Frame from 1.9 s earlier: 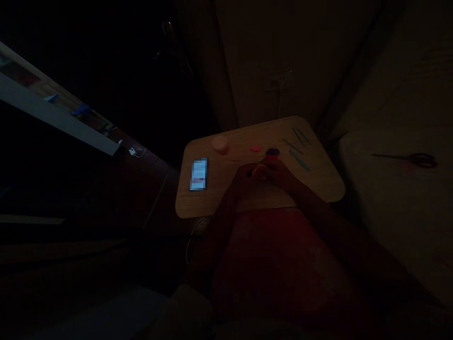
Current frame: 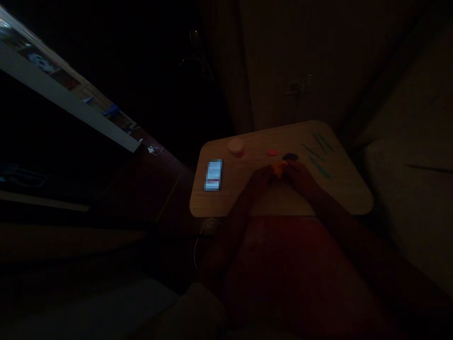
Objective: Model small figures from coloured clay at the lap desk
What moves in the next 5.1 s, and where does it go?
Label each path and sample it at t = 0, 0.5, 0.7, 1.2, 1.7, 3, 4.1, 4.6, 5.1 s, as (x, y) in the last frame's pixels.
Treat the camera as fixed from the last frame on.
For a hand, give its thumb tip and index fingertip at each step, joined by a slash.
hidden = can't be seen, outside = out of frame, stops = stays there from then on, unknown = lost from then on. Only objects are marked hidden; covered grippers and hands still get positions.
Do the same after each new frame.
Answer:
left hand: (274, 165)/(277, 177) (269, 163)/(275, 175) (271, 165)/(273, 176) (280, 172)/(285, 165) (283, 175)/(282, 176) (282, 177)/(275, 183) (283, 178)/(276, 183) (281, 179)/(283, 178) (272, 177)/(277, 170)
right hand: (279, 164)/(276, 170) (279, 165)/(276, 168) (278, 166)/(276, 168) (277, 169)/(277, 170) (278, 170)/(275, 172) (277, 167)/(275, 171) (278, 167)/(276, 172) (281, 171)/(279, 169) (274, 179)/(278, 169)

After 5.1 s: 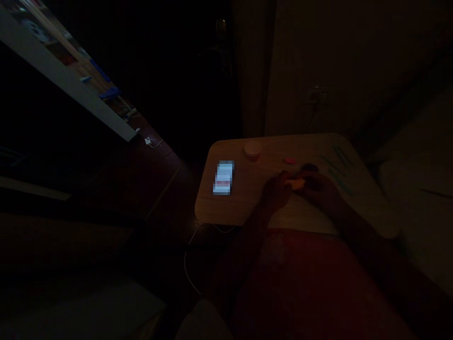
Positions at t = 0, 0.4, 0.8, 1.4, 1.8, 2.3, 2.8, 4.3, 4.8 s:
left hand: (289, 186)/(294, 179) (301, 185)/(296, 177) (297, 181)/(297, 179) (297, 178)/(293, 182) (292, 178)/(293, 177) (298, 180)/(297, 180) (297, 173)/(291, 183) (297, 186)/(298, 184) (302, 184)/(296, 186)
right hand: (294, 189)/(297, 179) (295, 187)/(298, 179) (293, 188)/(296, 177) (293, 187)/(293, 177) (303, 174)/(295, 174) (307, 170)/(297, 174) (298, 181)/(295, 178) (300, 178)/(300, 182) (303, 175)/(302, 180)

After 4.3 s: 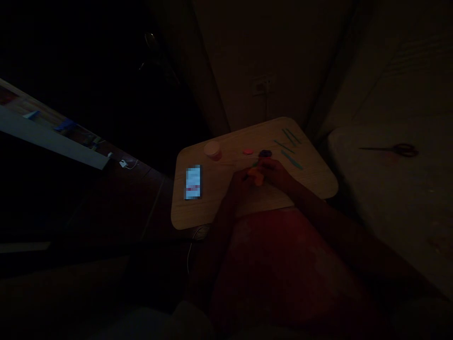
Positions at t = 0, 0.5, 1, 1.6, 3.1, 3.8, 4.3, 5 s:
left hand: (257, 175)/(259, 173) (258, 172)/(257, 176) (259, 174)/(259, 171) (262, 176)/(257, 183) (251, 164)/(253, 164) (247, 162)/(250, 173) (259, 171)/(255, 168) (245, 163)/(249, 167)
right hand: (253, 169)/(258, 171) (256, 165)/(260, 169) (256, 165)/(259, 168) (255, 165)/(256, 168) (252, 174)/(255, 170) (250, 176)/(251, 168) (252, 172)/(255, 166) (249, 182)/(247, 172)

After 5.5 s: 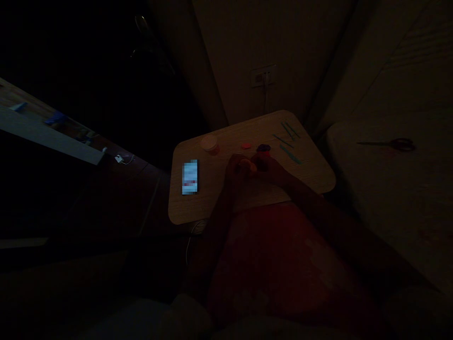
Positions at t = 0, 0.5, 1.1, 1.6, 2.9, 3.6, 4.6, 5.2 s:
left hand: (250, 161)/(248, 163) (251, 161)/(250, 160) (252, 160)/(248, 168) (252, 160)/(245, 172) (250, 162)/(251, 171) (253, 164)/(248, 175) (254, 165)/(251, 174) (259, 173)/(257, 175)
right hand: (248, 176)/(252, 166) (247, 175)/(256, 166) (244, 176)/(251, 170) (245, 176)/(254, 179) (247, 173)/(256, 178) (248, 174)/(253, 181) (252, 165)/(255, 170) (256, 165)/(257, 166)

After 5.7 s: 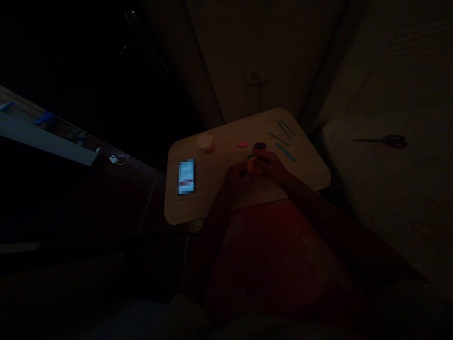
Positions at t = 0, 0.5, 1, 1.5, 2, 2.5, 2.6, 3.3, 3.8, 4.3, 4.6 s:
left hand: (255, 172)/(253, 174) (252, 168)/(252, 170) (254, 170)/(254, 173) (251, 167)/(250, 173) (250, 166)/(248, 174) (252, 165)/(248, 174) (252, 164)/(247, 174) (250, 163)/(248, 169) (250, 161)/(251, 166) (246, 158)/(242, 171) (247, 161)/(244, 171)

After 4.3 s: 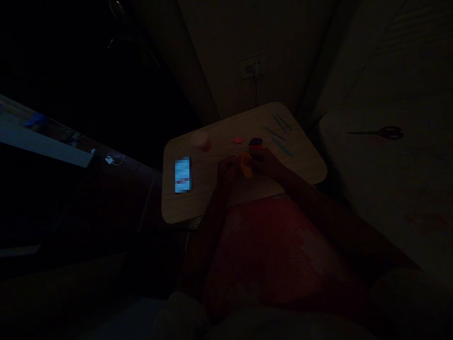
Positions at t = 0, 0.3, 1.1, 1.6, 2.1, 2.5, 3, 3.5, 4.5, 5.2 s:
left hand: (242, 155)/(238, 167) (243, 157)/(241, 167) (243, 156)/(245, 163) (245, 158)/(241, 162) (242, 156)/(241, 159) (237, 152)/(240, 166) (244, 156)/(245, 166) (245, 156)/(246, 164) (247, 158)/(247, 164) (237, 151)/(239, 164)
right hand: (242, 163)/(245, 163) (247, 154)/(247, 161) (244, 164)/(248, 161) (241, 160)/(242, 159) (246, 154)/(246, 159) (244, 159)/(247, 160) (243, 157)/(246, 158) (244, 157)/(247, 159) (243, 171)/(240, 160) unknown

